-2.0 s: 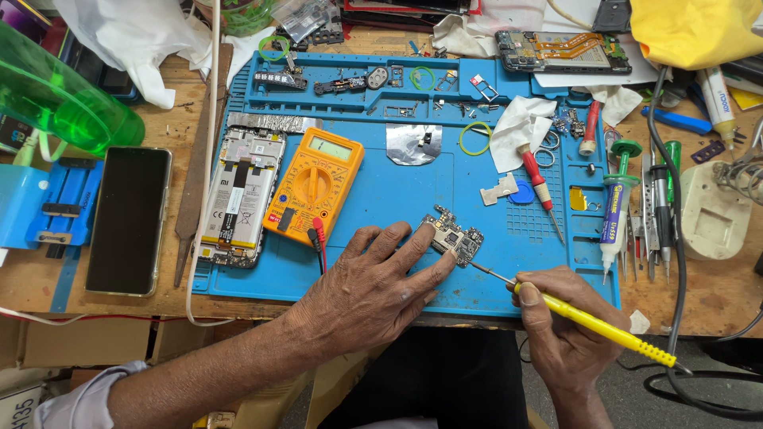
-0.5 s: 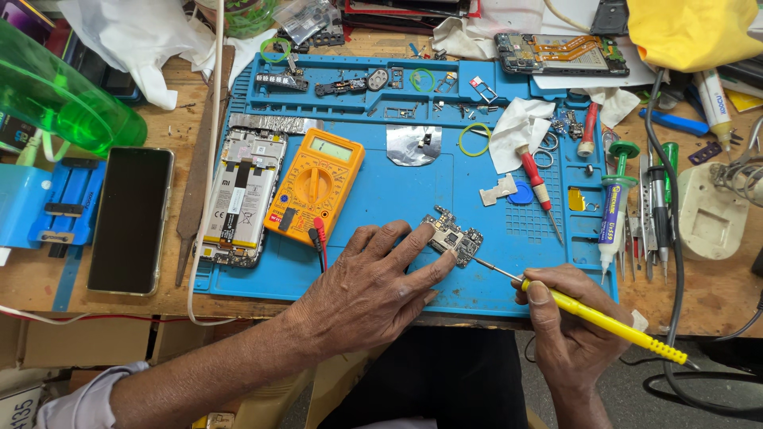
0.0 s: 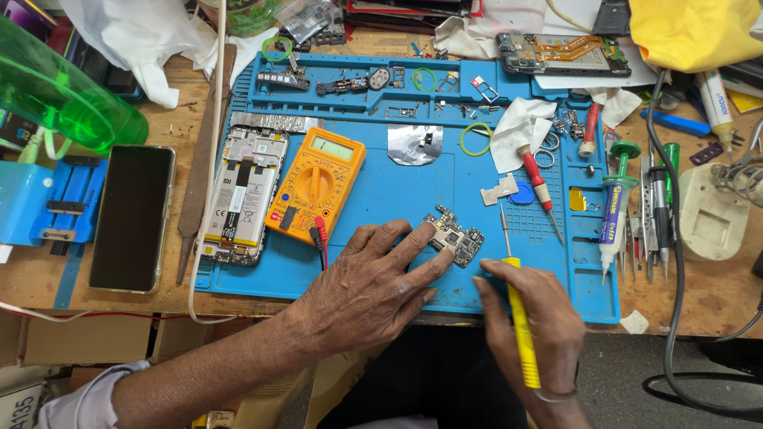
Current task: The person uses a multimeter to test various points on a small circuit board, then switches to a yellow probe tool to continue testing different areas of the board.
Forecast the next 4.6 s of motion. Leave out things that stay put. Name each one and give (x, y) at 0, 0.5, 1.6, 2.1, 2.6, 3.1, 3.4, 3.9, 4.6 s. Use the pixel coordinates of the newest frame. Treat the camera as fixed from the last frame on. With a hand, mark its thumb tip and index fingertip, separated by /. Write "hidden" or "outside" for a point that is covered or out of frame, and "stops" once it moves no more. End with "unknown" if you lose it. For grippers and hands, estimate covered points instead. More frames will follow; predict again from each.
yellow soldering iron: (517, 305) (506, 295) (566, 305) (509, 293) (509, 284) (510, 283) (585, 306) (602, 309) (581, 257)
right hand: (477, 285)/(494, 264) (466, 274)/(486, 254) (534, 282)/(542, 246) (467, 279)/(486, 256) (471, 274)/(488, 249) (472, 273)/(490, 249) (565, 291)/(575, 253) (553, 283)/(555, 273) (532, 245)/(525, 247)

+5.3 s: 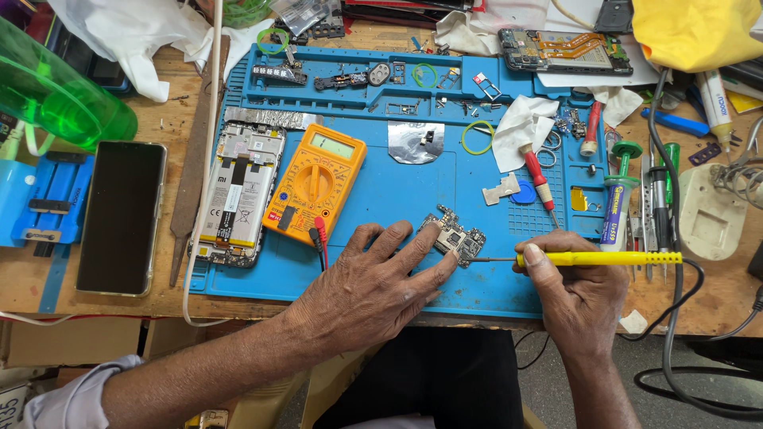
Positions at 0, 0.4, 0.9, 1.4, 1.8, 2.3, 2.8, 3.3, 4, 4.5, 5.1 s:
yellow soldering iron: (578, 259) (578, 257) (575, 276) (581, 289) (574, 288) (573, 287) (573, 286) (574, 285) (577, 284) (573, 286) (600, 291)
right hand: (531, 248)/(525, 248) (531, 249)/(524, 248) (526, 258)/(522, 256) (529, 265)/(526, 264) (526, 265)/(522, 267) (525, 264)/(521, 266) (524, 263)/(520, 267) (525, 263)/(521, 265) (527, 263)/(523, 265) (526, 265)/(522, 266) (547, 264)/(544, 263)

